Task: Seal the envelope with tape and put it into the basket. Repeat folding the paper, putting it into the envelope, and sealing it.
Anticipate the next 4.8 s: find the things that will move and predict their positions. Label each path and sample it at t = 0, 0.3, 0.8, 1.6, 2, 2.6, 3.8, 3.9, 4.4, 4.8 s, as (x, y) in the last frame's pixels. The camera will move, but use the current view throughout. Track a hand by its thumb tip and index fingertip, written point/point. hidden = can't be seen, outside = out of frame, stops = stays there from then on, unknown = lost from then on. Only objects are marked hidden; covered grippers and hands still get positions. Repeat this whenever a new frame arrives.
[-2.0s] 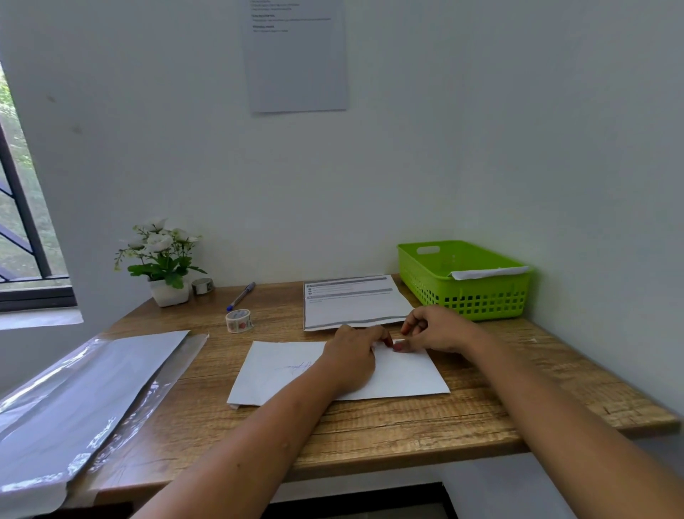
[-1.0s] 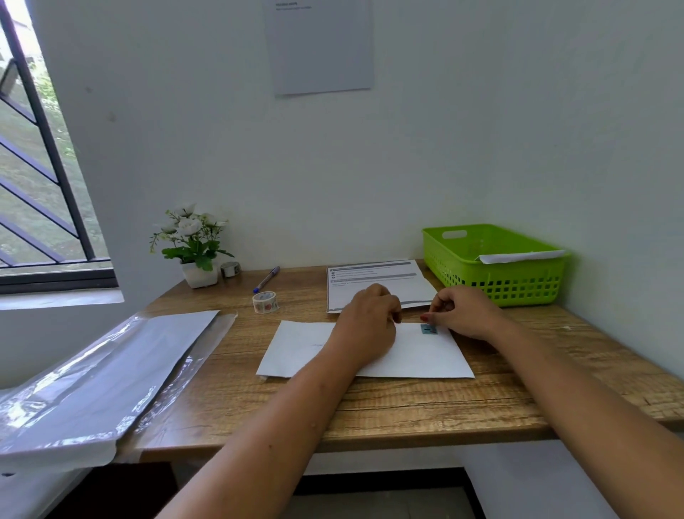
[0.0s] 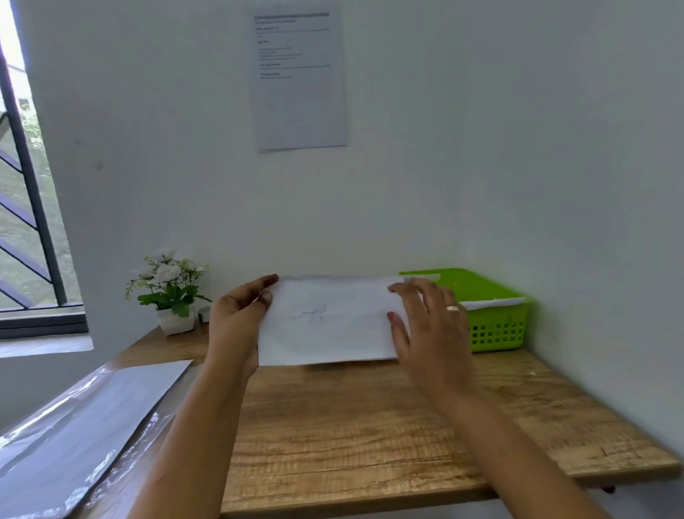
white envelope with green stamp: (351, 319) (361, 260) (458, 276) hidden hidden hidden hidden hidden hidden hidden
printed paper sheet: (353, 332) (353, 332) (353, 332) (353, 332) (353, 332) (353, 332) (342, 356) (341, 351) (336, 356) (335, 350)
left hand: (269, 293)/(277, 278) (303, 297)/(294, 273) (436, 313)/(439, 296) (311, 317)/(316, 308) (70, 409)/(72, 401) (166, 381)/(171, 368) (292, 336)/(283, 306) (289, 335)/(288, 308) (296, 324)/(298, 317) (299, 335)/(301, 331)
right hand: (393, 314)/(395, 288) (358, 295)/(360, 301) (470, 292)/(475, 287) (410, 264)/(422, 272) (75, 470)/(83, 439) (239, 356)/(258, 333) (388, 326)/(394, 299) (387, 325)/(392, 296) (368, 323)/(367, 313) (390, 323)/(372, 319)

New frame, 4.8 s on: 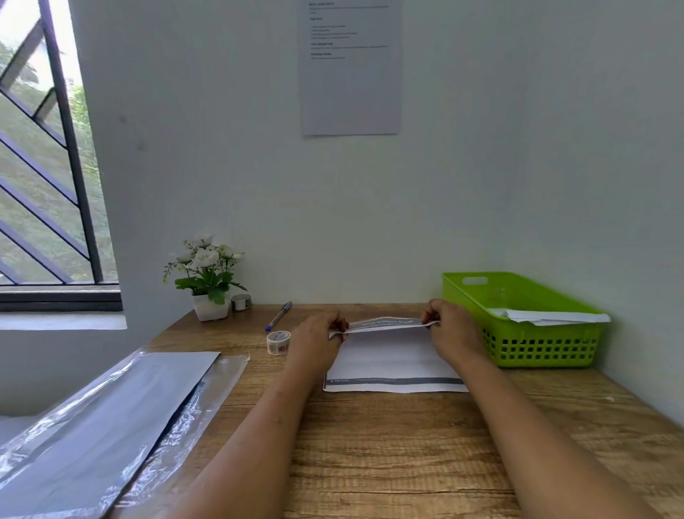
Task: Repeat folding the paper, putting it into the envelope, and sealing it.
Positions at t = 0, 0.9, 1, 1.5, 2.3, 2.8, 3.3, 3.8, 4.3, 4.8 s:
printed paper sheet: (391, 355) (375, 359) (375, 354) (380, 348) (387, 359) (380, 386) stops
plain white envelope: (120, 419) (120, 419) (120, 419) (120, 419) (120, 419) (120, 419) (129, 408) (120, 418) (209, 335) (264, 366)
left hand: (343, 333)/(345, 329) (367, 339)/(364, 351) (367, 331)/(364, 350) (361, 346)/(346, 325) (373, 361)/(353, 339) (338, 392)/(327, 352) (91, 451)/(70, 428) (76, 409)/(68, 411) (165, 309)/(178, 298) (358, 405)/(334, 375)
right hand: (441, 328)/(422, 323) (384, 382)/(367, 355) (394, 361)/(373, 350) (384, 346)/(381, 313) (398, 359)/(402, 341) (420, 346)/(421, 328) outside/(54, 475) outside/(55, 452) (201, 353)/(209, 314) (362, 405)/(359, 365)

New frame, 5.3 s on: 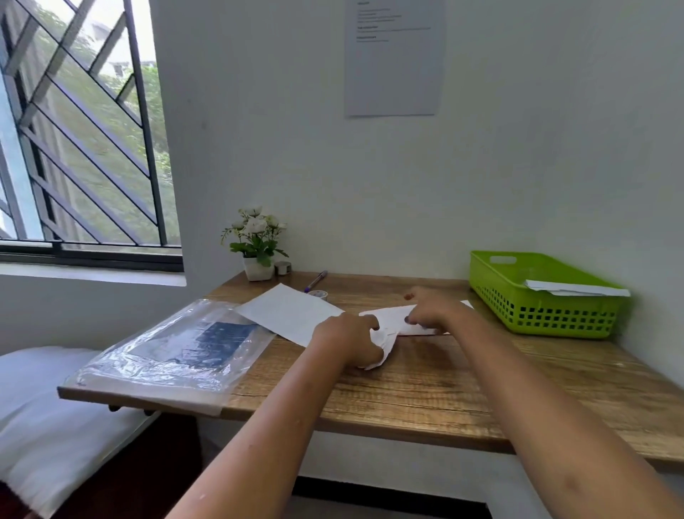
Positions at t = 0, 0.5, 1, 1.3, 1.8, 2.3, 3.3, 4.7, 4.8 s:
printed paper sheet: (406, 319) (422, 319) (432, 330) (448, 323) (439, 289) (419, 319) (420, 310) (422, 288) (424, 288)
plain white envelope: (305, 319) (304, 320) (362, 257) (368, 256) (353, 290) (350, 288) (360, 287) (386, 280) (391, 281)
left hand: (378, 349)/(379, 323) (380, 346)/(387, 329) (389, 305)/(399, 284) (391, 307)/(393, 301) (386, 305)/(393, 294) (379, 300)/(386, 285) (380, 297)/(392, 300) (399, 291)/(418, 285) (404, 291)/(424, 285)
right hand: (409, 322)/(407, 298) (405, 325)/(439, 316) (427, 331)/(441, 322) (460, 305)/(434, 306) (447, 292)/(440, 275) (418, 325)/(416, 304) (422, 321)/(412, 314) (424, 297)/(436, 289) (427, 300)/(442, 282)

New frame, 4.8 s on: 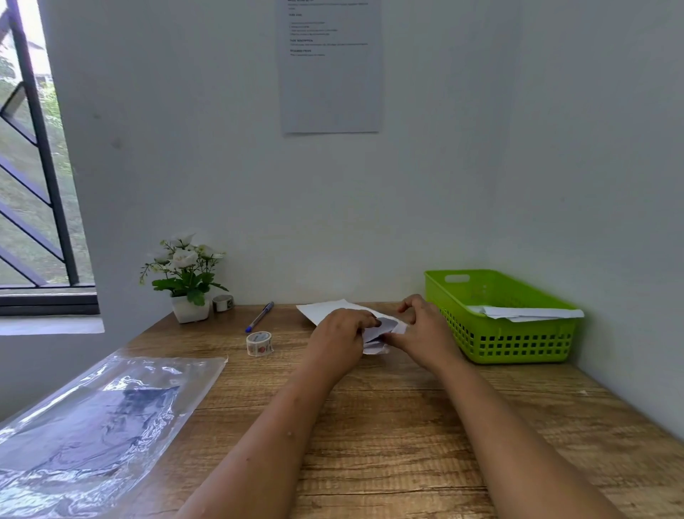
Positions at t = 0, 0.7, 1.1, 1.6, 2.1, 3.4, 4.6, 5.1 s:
plain white envelope: (344, 311) (363, 319) (374, 323) (367, 327) (363, 330) (359, 329) (366, 330) (381, 319)
left hand: (356, 329)/(378, 318) (358, 338)/(387, 328) (363, 338)/(396, 333) (358, 358)/(373, 343) (362, 355)/(363, 351) (348, 357)/(355, 357) (368, 363)/(357, 347) (372, 344)/(364, 320)
right hand: (382, 335)/(398, 312) (385, 341)/(393, 329) (401, 337)/(408, 335) (385, 374)/(378, 340) (385, 357)/(389, 359) (359, 357)/(363, 356) (405, 346)/(403, 337) (385, 321)/(384, 320)

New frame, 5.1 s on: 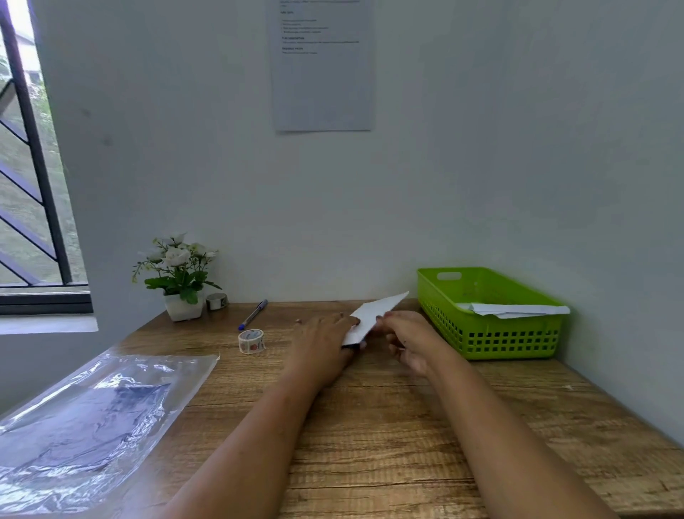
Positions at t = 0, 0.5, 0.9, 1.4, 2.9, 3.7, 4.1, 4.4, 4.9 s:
plain white envelope: (371, 317) (348, 325) (343, 351) (344, 363) (339, 368) stops
roll of patterned tape: (251, 341) (251, 341) (263, 338) (276, 333) (334, 314) (342, 320) (327, 328) (301, 325) (249, 335)
left hand: (362, 341)/(355, 318) (299, 296)/(316, 294) (287, 319)/(299, 323) (288, 334)/(281, 318) (335, 318)/(338, 319) (348, 327)/(348, 326) (341, 331)/(333, 336) (298, 328)/(299, 319) (249, 342)/(241, 332)
right hand: (376, 318)/(375, 317) (400, 298)/(421, 286) (401, 322)/(418, 306) (413, 342)/(413, 321) (343, 320)/(342, 305) (357, 316)/(355, 317) (366, 312)/(365, 313) (360, 313)/(363, 311) (373, 327)/(379, 307)

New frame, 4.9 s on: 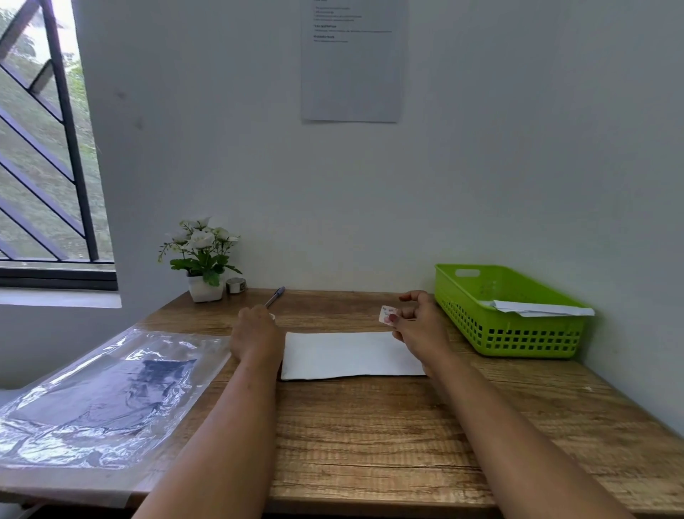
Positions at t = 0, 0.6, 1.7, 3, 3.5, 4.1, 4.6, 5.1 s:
plain white envelope: (368, 354) (368, 354) (368, 354) (368, 354) (368, 354) (368, 354) (384, 364) (378, 364)
small piece of patterned tape: (388, 315) (426, 322) (431, 338) (419, 337) hidden hidden (430, 338) (424, 328)
left hand: (269, 325)/(261, 316) (362, 316)/(365, 304) (402, 355)/(405, 339) (402, 354)/(406, 339) (413, 345)/(411, 328) (412, 343)/(410, 329) (336, 343)/(328, 327) (289, 328)/(297, 310)
right hand: (391, 318)/(398, 298) (436, 322)/(442, 305) (441, 334)/(445, 314) (430, 331)/(422, 324) (424, 336)/(430, 334) (429, 364)/(423, 334) (439, 356)/(437, 344) (448, 347)/(438, 344)

